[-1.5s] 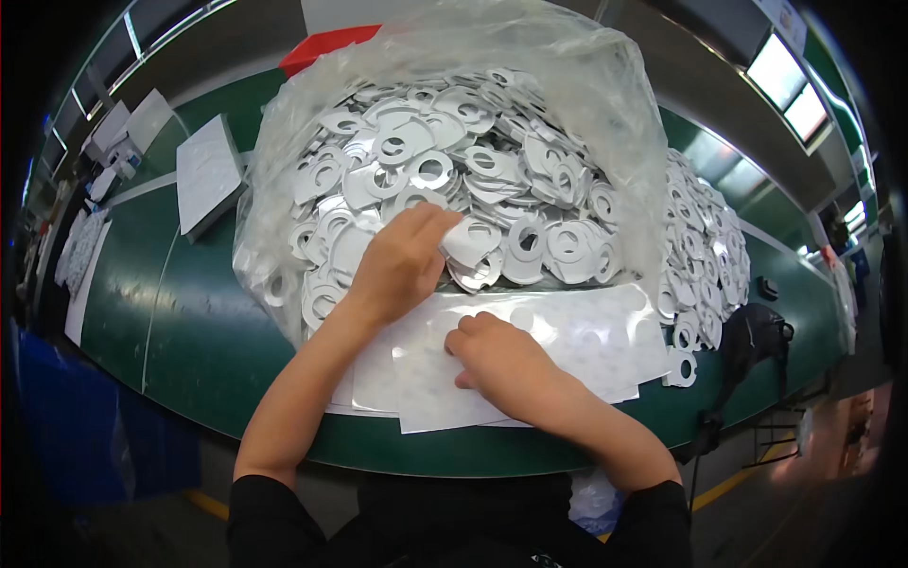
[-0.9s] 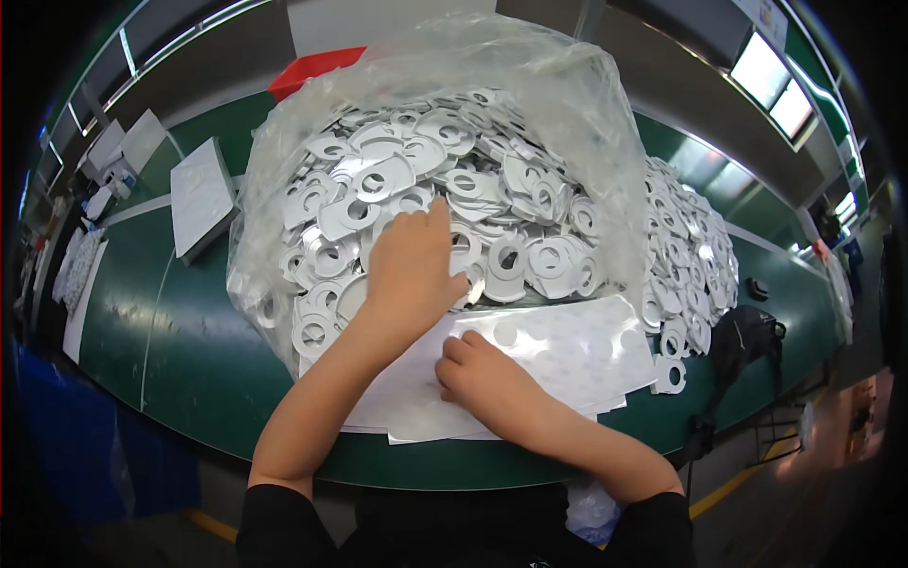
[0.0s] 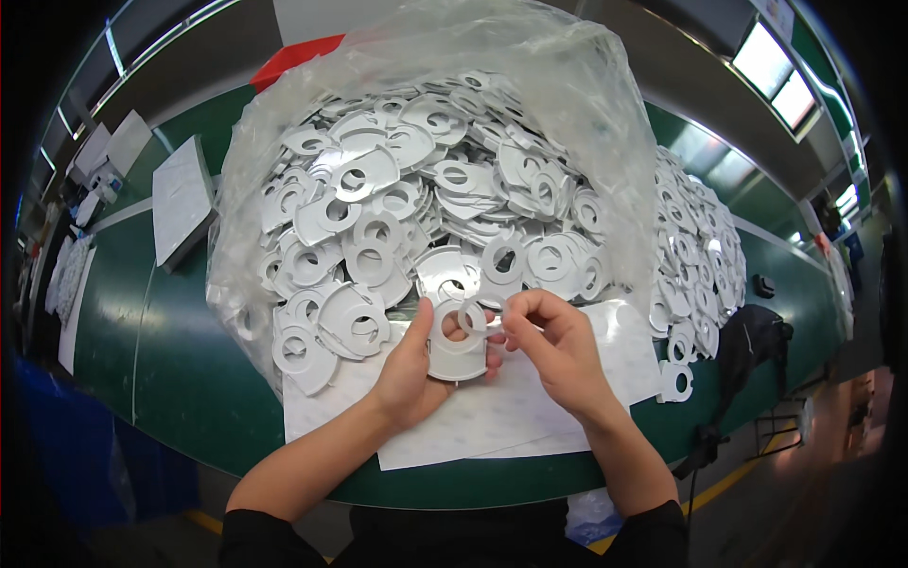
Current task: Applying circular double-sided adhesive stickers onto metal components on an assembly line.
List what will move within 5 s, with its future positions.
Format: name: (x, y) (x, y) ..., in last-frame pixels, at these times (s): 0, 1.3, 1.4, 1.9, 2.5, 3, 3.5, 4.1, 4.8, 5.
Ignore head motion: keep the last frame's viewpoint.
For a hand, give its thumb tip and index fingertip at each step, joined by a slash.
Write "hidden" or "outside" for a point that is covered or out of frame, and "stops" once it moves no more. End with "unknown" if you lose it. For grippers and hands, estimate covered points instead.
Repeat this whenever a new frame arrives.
silver metal plate with round hole: (457, 342) (455, 346) (455, 346) (456, 346) (454, 347) (463, 353) (467, 359) (464, 359) hidden hidden
silver metal plate with round hole: (352, 319) (352, 319) (352, 319) (352, 319) (352, 319) (352, 319) (352, 319) (352, 319) (352, 319) (365, 338)
translucent adhesive ring: (475, 318) (455, 330) (457, 329) (456, 328) (455, 328) (464, 334) (470, 340) (468, 342) hidden hidden
left hand: (419, 295)/(490, 311) (414, 299)/(481, 324) (415, 299)/(481, 324) (411, 297)/(477, 323) (405, 296)/(473, 330) (418, 303)/(493, 327) (429, 307)/(503, 341) (424, 300)/(492, 339) (371, 308)/(363, 257) (359, 362)/(377, 306)
right hand: (509, 327)/(510, 329) (480, 337)/(481, 340) (480, 337)/(481, 340) (478, 338)/(481, 338) (478, 341)/(482, 333) (491, 330)/(483, 322) (477, 330)/(500, 341) (487, 352)/(511, 346) (681, 251)/(667, 235) (486, 343)/(480, 328)

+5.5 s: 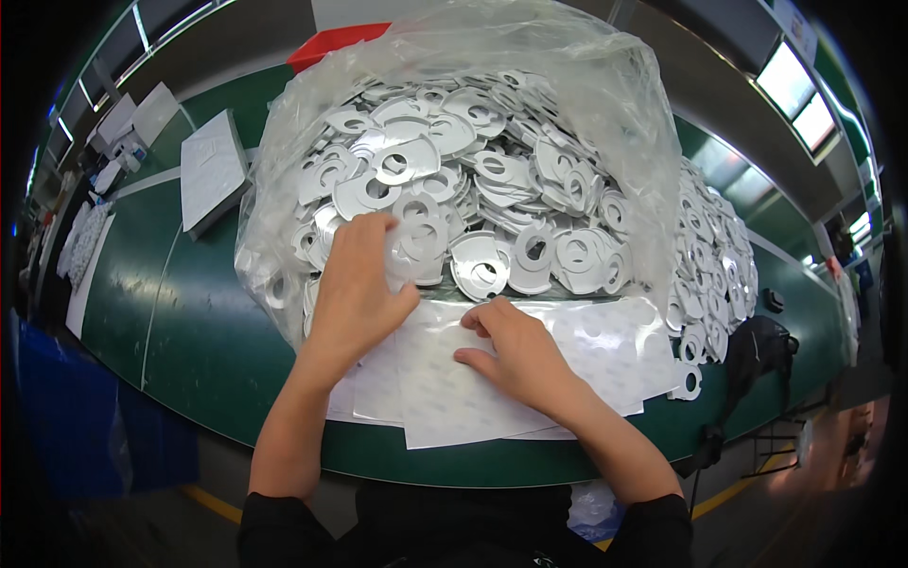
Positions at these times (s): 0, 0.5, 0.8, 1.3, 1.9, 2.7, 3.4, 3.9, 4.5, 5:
silver metal plate with round hole: (413, 291) (422, 274) (425, 273) (427, 274) (423, 272) (450, 293) (474, 313) stops
left hand: (402, 286)/(400, 227) (389, 248)/(437, 240) (379, 246)/(440, 243) stops
right hand: (464, 352)/(473, 323) (465, 356)/(468, 330) (464, 352)/(473, 326) (457, 349)/(467, 330) (464, 360)/(471, 353) (477, 378)/(481, 371) (499, 304)/(499, 307) (497, 307)/(497, 310) stops

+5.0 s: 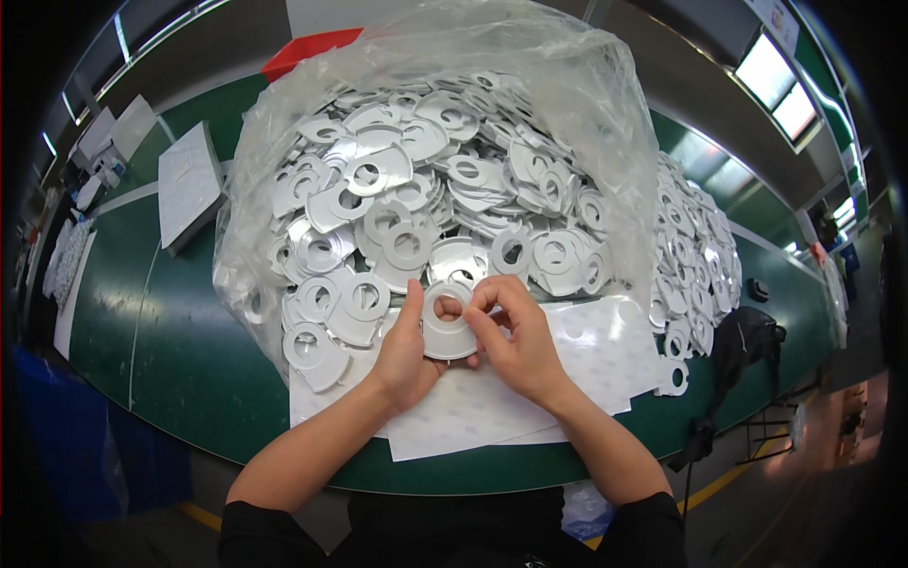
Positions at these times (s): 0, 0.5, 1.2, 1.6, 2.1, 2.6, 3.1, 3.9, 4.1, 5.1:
silver metal plate with round hole: (448, 321) (450, 322) (458, 326) (464, 336) (461, 337) (456, 336) hidden hidden hidden hidden
silver metal plate with round hole: (362, 310) (362, 310) (362, 310) (362, 310) (362, 310) (362, 310) (362, 310) (409, 279) (433, 299) (448, 317)
translucent adhesive ring: (448, 307) (447, 303) (457, 309) (465, 320) (466, 320) (461, 320) hidden hidden hidden hidden
left hand: (409, 279)/(471, 305) (450, 298)/(474, 310) (455, 306)/(483, 310) (426, 292)/(493, 319) (416, 287)/(484, 323) (416, 273)/(486, 321) (380, 268)/(351, 254) (382, 263)/(437, 249) (400, 264)/(455, 276) (411, 277)/(464, 308)
right hand: (470, 316)/(474, 314) (470, 316)/(474, 314) (483, 305)/(474, 297) (484, 302)/(485, 311) (459, 333)/(506, 322) (488, 313)/(500, 314) (683, 244)/(669, 226) (431, 413)/(430, 383) (428, 416)/(426, 392) (481, 303)/(495, 300)

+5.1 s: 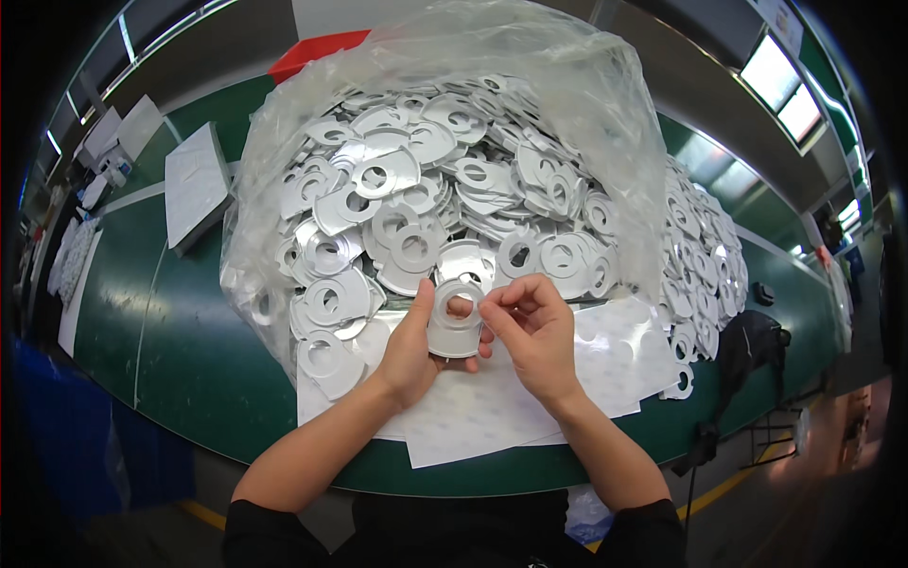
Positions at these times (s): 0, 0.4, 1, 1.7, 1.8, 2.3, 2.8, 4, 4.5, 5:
silver metal plate with round hole: (455, 319) (455, 319) (455, 319) (455, 320) (456, 320) (454, 320) (469, 334) (535, 250) hidden hidden
silver metal plate with round hole: (410, 258) (410, 258) (410, 258) (410, 258) (410, 258) (410, 258) (410, 258) (410, 258) (411, 261) (456, 304)
left hand: (419, 279)/(472, 311) (420, 281)/(473, 313) (419, 279)/(475, 312) (460, 307)/(477, 318) (460, 313)/(476, 318) (458, 316)/(473, 305) (477, 326)/(485, 299) (433, 275)/(451, 262) (419, 286)/(398, 227) (425, 280)/(476, 273)
right hand: (488, 306)/(502, 304) (484, 310)/(498, 306) (482, 311)/(500, 308) (479, 313)/(497, 310) (480, 312)/(496, 310) (513, 306)/(509, 280) (496, 312)/(490, 306) (582, 259)/(576, 253) (470, 356)/(461, 336) (439, 452)/(433, 437)

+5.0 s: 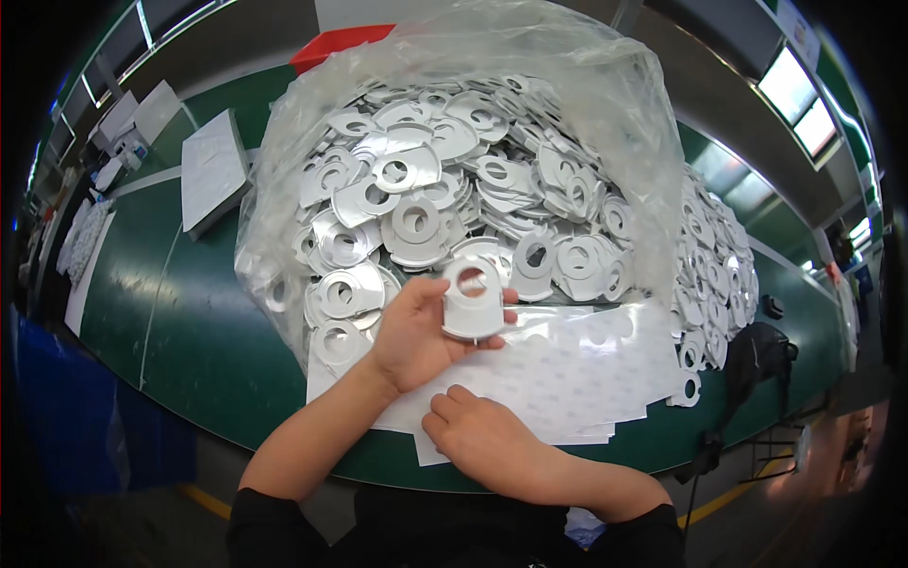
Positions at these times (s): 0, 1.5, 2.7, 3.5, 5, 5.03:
silver metal plate with round hole: (472, 298) (482, 313) (482, 315) (479, 316) (488, 338) (487, 339)
translucent adhesive ring: hidden (488, 298) (483, 299) (479, 299) (495, 325) (493, 324)
left hand: (443, 273)/(494, 269) (449, 276)/(505, 300) (478, 293)/(503, 308) (482, 309)/(497, 305) (455, 274)/(510, 333) (457, 273)/(513, 328)
right hand: (446, 446)/(442, 431) (509, 306)/(523, 296) (506, 307)/(518, 303) (541, 298)/(538, 282) (518, 316)/(528, 322) (519, 313)/(527, 319)

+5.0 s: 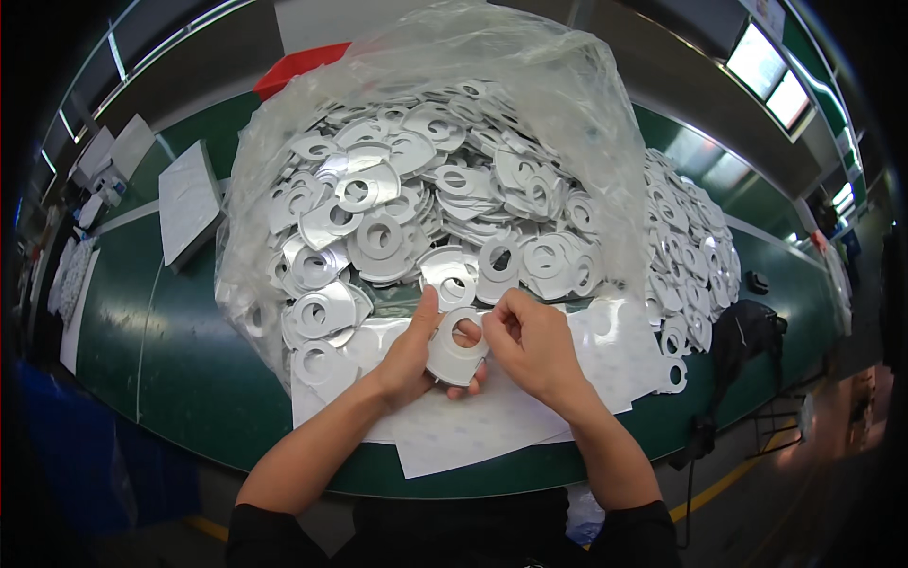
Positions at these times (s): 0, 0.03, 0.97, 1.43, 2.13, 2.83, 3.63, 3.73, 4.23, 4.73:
silver metal plate with round hole: hidden hidden hidden hidden hidden (391, 291) (440, 324) (444, 328) stops
translucent adhesive ring: hidden hidden hidden hidden hidden hidden (384, 481) (394, 451) (444, 318) (444, 317)
white glossy sticker sheet: (502, 400) (502, 400) (502, 400) (524, 374) (536, 373) (524, 382) (496, 404) stops
left hand: (421, 286)/(482, 339) (423, 285)/(483, 334) (362, 378)/(347, 317) (354, 394)/(326, 329) (329, 374)/(327, 314) (383, 311)/(368, 233) (418, 299)/(451, 286) (396, 281)/(457, 286) (406, 297)/(459, 314) (405, 297)/(458, 317)
right hand: (488, 322)/(499, 326) (488, 318)/(498, 324) (411, 397)/(412, 360) (419, 386)/(422, 349) (423, 379)/(428, 347) (430, 406)/(419, 389) (433, 505)/(431, 504) (455, 416)/(475, 395) (469, 322)/(483, 298) (466, 323)/(482, 303)

